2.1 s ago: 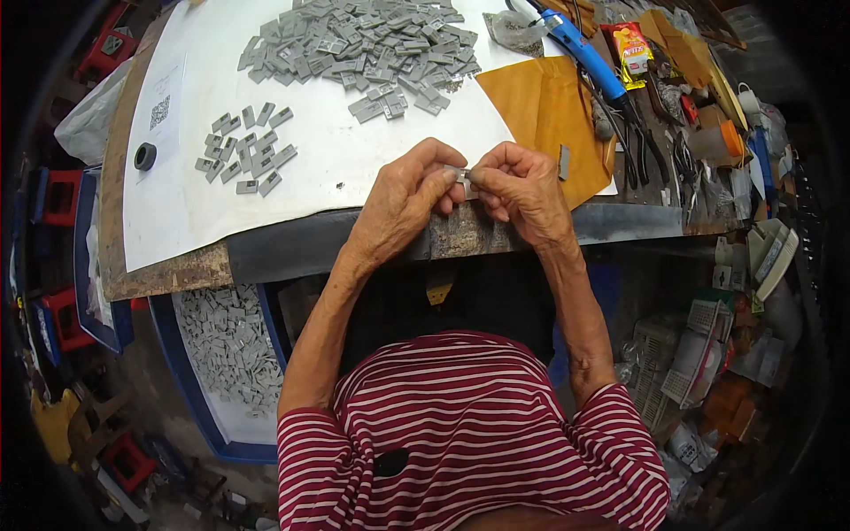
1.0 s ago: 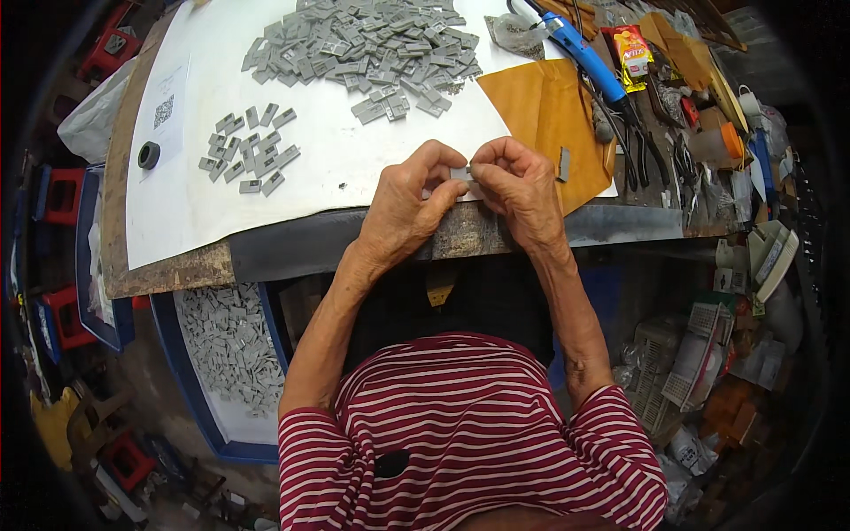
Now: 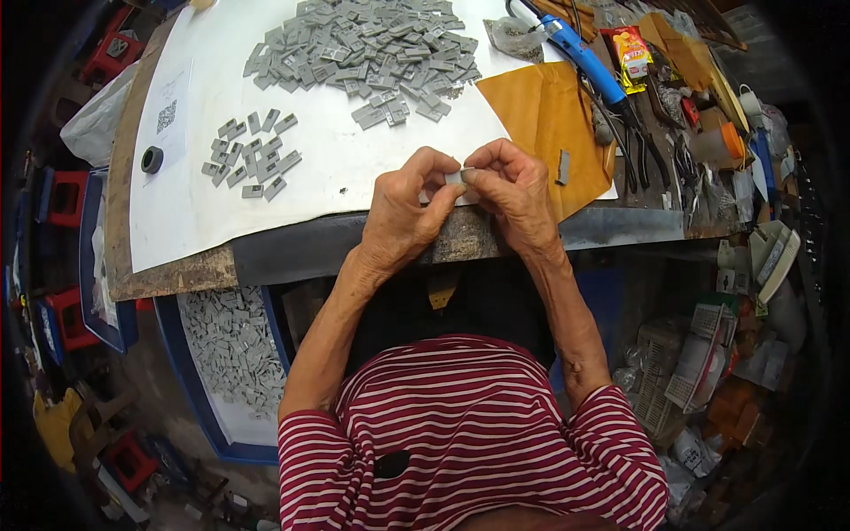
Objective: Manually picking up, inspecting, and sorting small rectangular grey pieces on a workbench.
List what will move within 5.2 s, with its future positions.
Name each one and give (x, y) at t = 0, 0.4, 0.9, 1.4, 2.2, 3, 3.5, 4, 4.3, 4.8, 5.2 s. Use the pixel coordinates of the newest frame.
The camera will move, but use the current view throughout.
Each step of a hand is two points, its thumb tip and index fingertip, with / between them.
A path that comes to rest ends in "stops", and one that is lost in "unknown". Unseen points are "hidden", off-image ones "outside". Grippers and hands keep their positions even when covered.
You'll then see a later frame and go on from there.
small grey rectangular piece: (454, 178) (453, 177) (454, 173) (459, 182) (456, 180) (438, 156) (439, 159) (444, 160) (446, 168) stops
tiny metal clip: hidden hidden (465, 171) (467, 183) (464, 183) hidden hidden hidden (484, 176) stops
left hand: (459, 190)/(453, 173) (458, 191)/(452, 173) (454, 185)/(448, 170) (453, 188)/(459, 174) (453, 186)/(460, 173) (438, 165)/(437, 147) (439, 168)/(438, 150) (444, 172)/(442, 154) (445, 179)/(443, 164) stops
right hand: (467, 174)/(469, 168) (465, 173)/(467, 166) (471, 165)/(466, 166) (475, 167)/(471, 176) (467, 169)/(467, 178) (454, 224)/(454, 215) (450, 224)/(453, 215) (464, 211)/(468, 211) (492, 179)/(490, 183) (490, 172)/(491, 175) (488, 172)/(482, 167)

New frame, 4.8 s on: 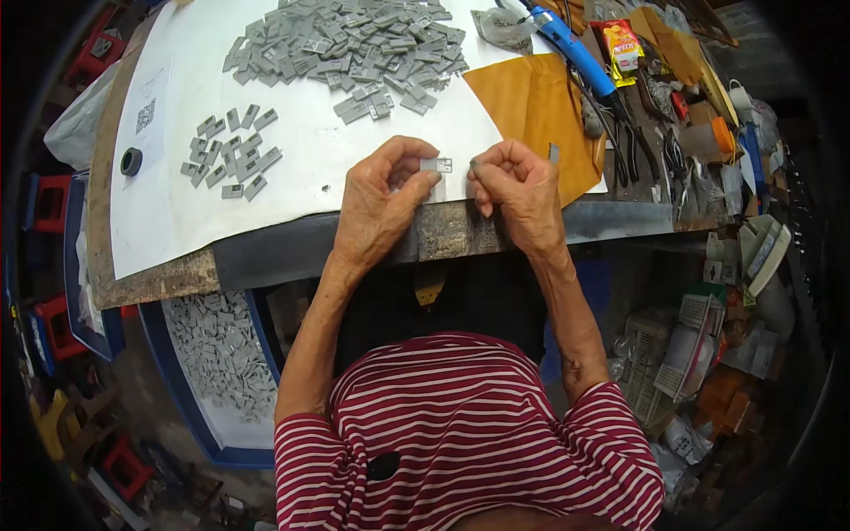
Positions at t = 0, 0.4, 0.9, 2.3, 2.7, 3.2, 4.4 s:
tiny metal clip: (473, 163) (469, 166) (468, 163) (447, 166) (447, 167) (444, 170) (457, 169)
right hand: (478, 166)/(479, 169) (475, 166)/(469, 161) (479, 158)/(472, 159) (459, 165)/(461, 171) (456, 166)/(459, 169) (451, 168)/(447, 168) (470, 164)/(459, 167)

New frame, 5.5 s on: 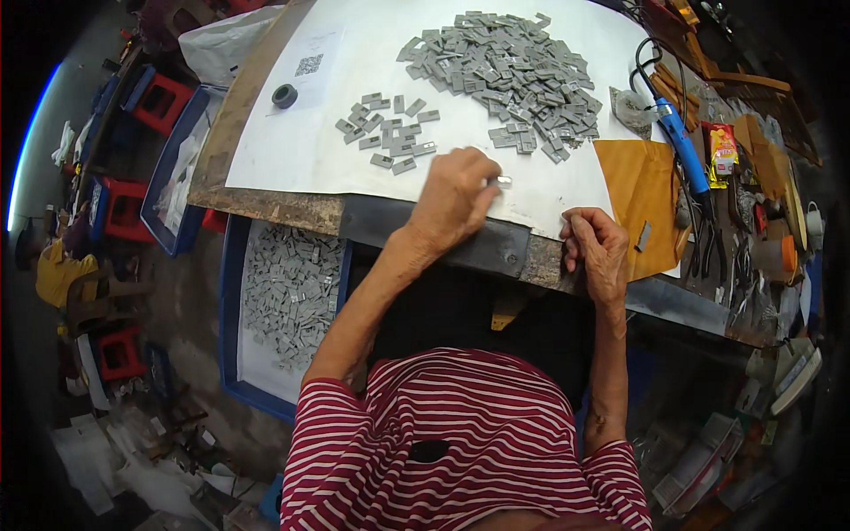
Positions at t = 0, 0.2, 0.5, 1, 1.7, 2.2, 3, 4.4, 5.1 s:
small grey rectangular piece: (499, 181) (423, 155) (346, 158) stops
small grey rectangular piece: (506, 142) (506, 142) (506, 142) (506, 142) (503, 153) (500, 160) (503, 165) (506, 165) (508, 174)
small grey rectangular piece: (498, 133) (498, 133) (498, 133) (498, 133) (501, 143) (504, 151) (506, 155) stops
tiny metal clip: (506, 181) (449, 168) (353, 155) hidden hidden hidden hidden hidden hidden
tiny metal clip: hidden hidden hidden hidden hidden hidden hidden (622, 223) (573, 222)
left hand: (492, 189)/(495, 177) (424, 165)/(420, 156) (346, 162)/(342, 153) (344, 165)/(337, 152) (500, 148)/(503, 141) (491, 164)/(495, 153) (491, 166)/(494, 156) (490, 167)/(497, 158) (499, 179)/(502, 168)

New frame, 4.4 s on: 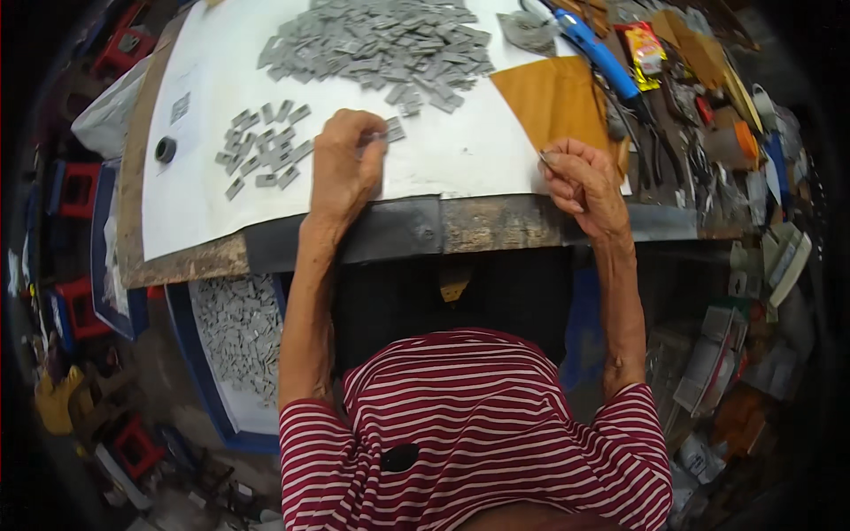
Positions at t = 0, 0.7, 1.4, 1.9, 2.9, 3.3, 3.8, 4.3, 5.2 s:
small grey rectangular piece: (392, 135) (398, 144) (402, 151) (445, 156) (464, 175) (472, 183) (473, 183) (479, 180) (397, 162)
tiny metal clip: (543, 155) (486, 172) (480, 177) (487, 176) (481, 180) (479, 181) (480, 180) (486, 180) (409, 158)
left hand: (377, 144)/(380, 131) (391, 153)/(389, 140) (393, 158)/(392, 149) (433, 154)/(436, 147) unknown
right hand: (554, 156)/(549, 163) (494, 174)/(492, 179) (486, 180)/(487, 185) (494, 179)/(494, 184) (489, 182)/(492, 190) (488, 180)/(492, 191) (485, 179)/(482, 180) (492, 172)/(487, 175) (501, 166)/(490, 167)

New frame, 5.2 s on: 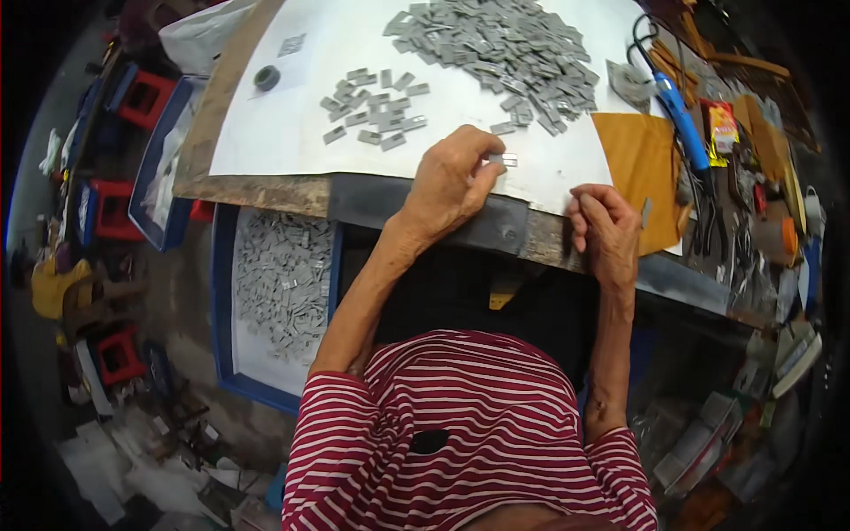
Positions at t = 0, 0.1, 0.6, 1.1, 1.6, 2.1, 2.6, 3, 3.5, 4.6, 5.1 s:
small grey rectangular piece: (503, 161) (456, 148) (303, 135) (307, 136) stops
small grey rectangular piece: (503, 127) (503, 127) (503, 127) (503, 127) (503, 127) (499, 130) (503, 138) (504, 138) (503, 135) (544, 165) (546, 175)
tiny metal clip: (511, 161) (466, 147) (310, 131) hidden hidden hidden hidden hidden hidden hidden hidden
tiny metal clip: hidden hidden hidden hidden hidden hidden hidden hidden hidden (600, 189) (562, 182)
left hand: (497, 168)/(497, 153) (455, 156)/(453, 140) (304, 139)/(297, 131) (303, 143)/(297, 132) (467, 123)/(469, 108) (488, 132)/(488, 125) (491, 136)/(492, 130) (491, 137)/(493, 132) (491, 139)/(493, 130) (538, 170)/(541, 163) (541, 183)/(546, 171)
right hand: (585, 194)/(573, 192) (582, 194)/(571, 192) (577, 199)/(566, 196) (575, 200)/(563, 199) (593, 211)/(582, 208) (661, 210)/(657, 205) (651, 206)/(653, 199) (650, 204)/(651, 201) (649, 203)/(651, 197) (610, 187)/(603, 194) (570, 178)/(565, 186)

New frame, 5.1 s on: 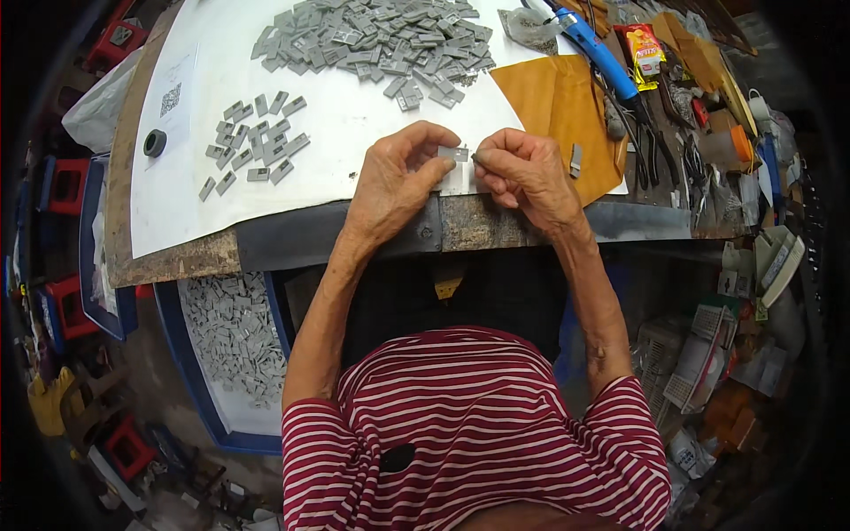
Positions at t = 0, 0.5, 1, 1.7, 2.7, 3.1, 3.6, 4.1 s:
small grey rectangular piece: (453, 155) (458, 163) (457, 163) (460, 163) (302, 144) (194, 172) (210, 167) (215, 167)
tiny metal clip: (474, 157) (469, 157) (465, 161) (469, 163) (311, 140) (199, 164) (215, 161) hidden
left hand: (449, 165)/(454, 150) (456, 171)/(458, 156) (456, 173)/(459, 157) (457, 173)/(460, 158) (301, 153)/(295, 141) (195, 175)/(189, 170) (209, 172)/(203, 166) (211, 175)/(206, 169)

